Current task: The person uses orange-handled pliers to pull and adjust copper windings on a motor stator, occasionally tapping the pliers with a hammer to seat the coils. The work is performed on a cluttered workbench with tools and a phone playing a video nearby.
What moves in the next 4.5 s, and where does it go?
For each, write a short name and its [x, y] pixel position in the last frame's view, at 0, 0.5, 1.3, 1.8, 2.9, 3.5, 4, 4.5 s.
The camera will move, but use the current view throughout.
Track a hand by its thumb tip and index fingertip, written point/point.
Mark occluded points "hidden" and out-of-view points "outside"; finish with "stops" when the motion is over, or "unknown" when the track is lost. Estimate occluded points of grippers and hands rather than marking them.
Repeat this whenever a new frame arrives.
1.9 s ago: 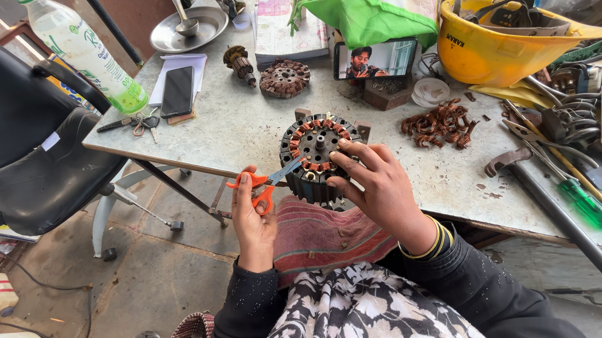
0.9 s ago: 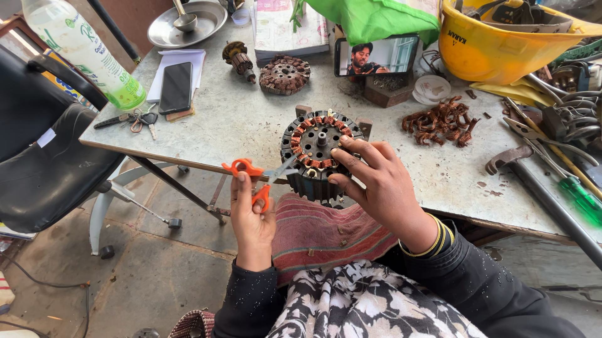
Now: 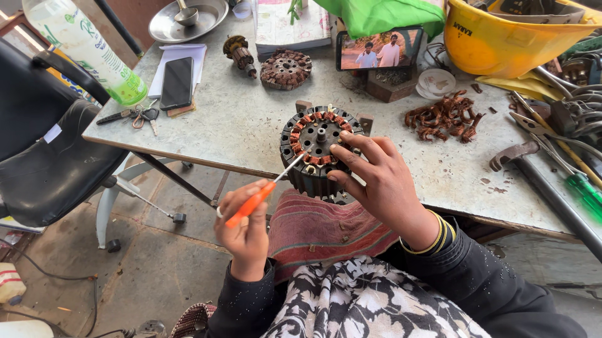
orange-handled scissors: [270, 187] [259, 184] [282, 182] [295, 191] [303, 204] [298, 202] [300, 199] [304, 204]
left hand: [263, 202]/[255, 188] [244, 198]/[239, 184] [272, 194]/[268, 182] [296, 207]/[287, 194] [311, 222]/[320, 215] [305, 218]/[307, 214] [315, 225]/[311, 211] [315, 235]/[320, 221]
right hand: [330, 176]/[333, 148] [335, 179]/[311, 165] [341, 181]/[339, 166] [338, 166]/[329, 146] [330, 167]/[325, 156] [332, 171]/[321, 154] [332, 171]/[321, 152] [327, 187]/[335, 171]

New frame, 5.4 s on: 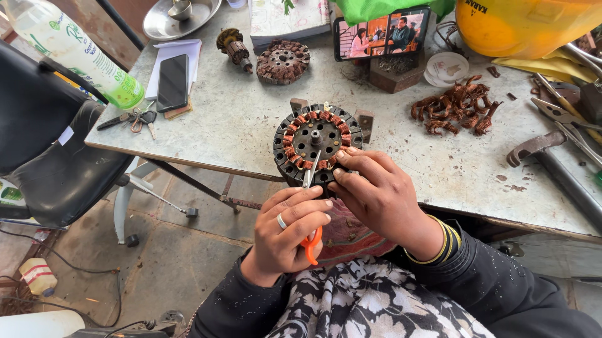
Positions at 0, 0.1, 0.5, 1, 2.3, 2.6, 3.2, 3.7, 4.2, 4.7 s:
orange-handled scissors: [307, 202] [305, 201] [291, 205] [291, 199] [286, 194] [283, 193] [276, 191] [276, 193] [279, 195] [283, 190]
left hand: [318, 226]/[326, 216] [317, 228]/[323, 217] [292, 215]/[296, 212] [282, 212]/[279, 202] [289, 210]/[294, 210] [285, 214]/[289, 210] [265, 198]/[274, 192] [257, 198]/[248, 188] [253, 215]/[251, 195] [229, 227]/[269, 195]
right hand: [331, 186]/[337, 172] [331, 186]/[337, 172] [331, 186]/[337, 172] [330, 184]/[336, 170] [325, 188]/[321, 176] [328, 190]/[324, 178] [335, 189]/[331, 178] [333, 189]/[329, 178] [330, 191]/[326, 180] [357, 195]/[350, 168]

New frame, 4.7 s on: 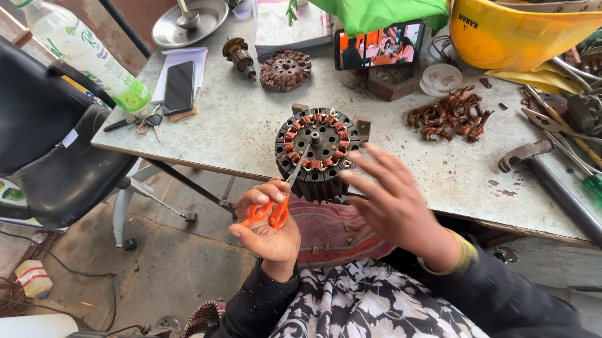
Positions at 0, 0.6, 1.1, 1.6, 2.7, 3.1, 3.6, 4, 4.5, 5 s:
orange-handled scissors: [282, 194] [293, 193] [296, 188] [301, 183] [304, 182] [298, 183] [301, 183] [301, 181] [297, 185] [291, 182]
claw hammer with dark handle: [561, 193] [561, 193] [567, 202] [506, 188] [363, 187] [365, 181] [379, 174] [421, 167] [403, 162] [372, 182]
left hand: [229, 230]/[268, 199] [243, 223]/[277, 197] [251, 214]/[281, 190] [261, 209]/[289, 182] [264, 199]/[292, 183] [263, 217]/[286, 180] [266, 216]/[296, 191] [265, 210]/[294, 191] [269, 217]/[283, 187] [265, 214]/[286, 197]
right hand: [355, 201]/[349, 174] [565, 218]/[588, 205] [594, 235]/[601, 196] [537, 215]/[551, 173] [424, 188]/[407, 149] [397, 197]/[380, 161] [414, 197]/[399, 171] [435, 171]/[434, 133] [421, 193]/[412, 164] [396, 206]/[378, 162]

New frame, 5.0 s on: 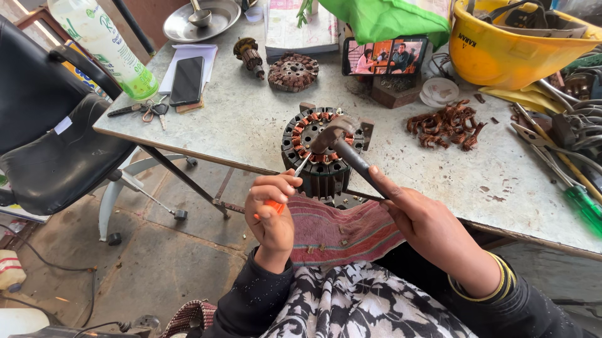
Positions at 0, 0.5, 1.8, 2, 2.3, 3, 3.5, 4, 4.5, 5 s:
orange-handled scissors: [289, 181] [287, 190] [265, 182] [263, 182] [262, 180] [276, 166] [287, 169] [293, 178] stops
claw hammer with dark handle: [374, 179] [382, 180] [511, 200] stops
left hand: [262, 211]/[282, 197] [244, 213]/[263, 202] [240, 193]/[239, 180] [239, 192]/[237, 182] [234, 194]/[242, 184] [271, 194]/[266, 176] [278, 196]/[276, 179] [279, 198]/[286, 191] [277, 200]/[280, 185] [286, 204]/[280, 173]
right hand: [388, 212]/[374, 169] [389, 210]/[385, 169] [527, 219]/[523, 193] [527, 213]/[519, 190] [499, 201]/[495, 180] [341, 177]/[333, 141] [343, 180]/[334, 146] stops

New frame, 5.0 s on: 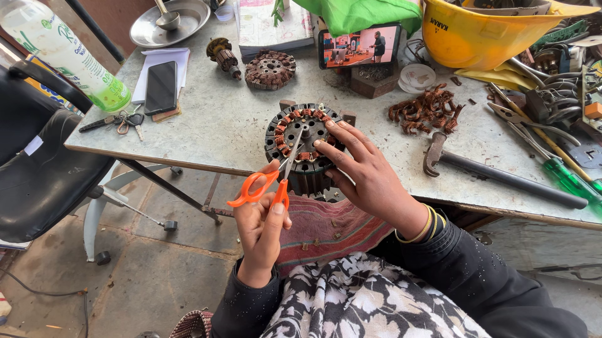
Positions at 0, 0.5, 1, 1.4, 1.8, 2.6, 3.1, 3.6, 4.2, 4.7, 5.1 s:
orange-handled scissors: [279, 177] [285, 177] [280, 180] [273, 182] [278, 189] [300, 197] [298, 199] [296, 198] [297, 194] [296, 196] [297, 202]
left hand: [277, 204]/[268, 173] [283, 198]/[274, 175] [276, 199]/[269, 177] [269, 201]/[260, 184] [276, 204]/[270, 193] [312, 224]/[296, 214] [310, 224]/[304, 212] [305, 230]/[303, 211] [309, 221]/[298, 198] [306, 224]/[303, 202] [308, 223]/[310, 212]

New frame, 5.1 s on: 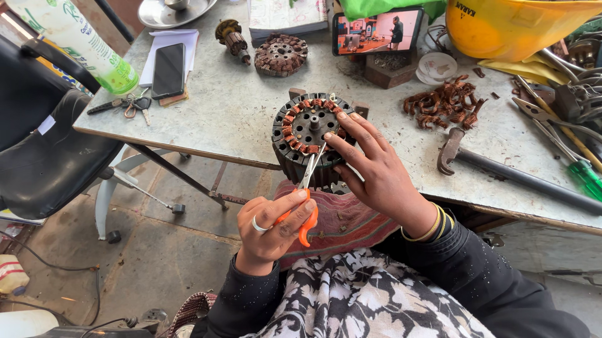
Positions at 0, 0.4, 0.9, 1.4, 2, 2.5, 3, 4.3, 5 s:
left hand: [314, 214]/[316, 204] [319, 210]/[330, 203] [328, 209]/[338, 198] [335, 212]/[341, 190] [328, 214]/[337, 202] [320, 208]/[324, 192] [319, 207]/[324, 195] [337, 219]/[343, 205] [324, 200]/[328, 201]

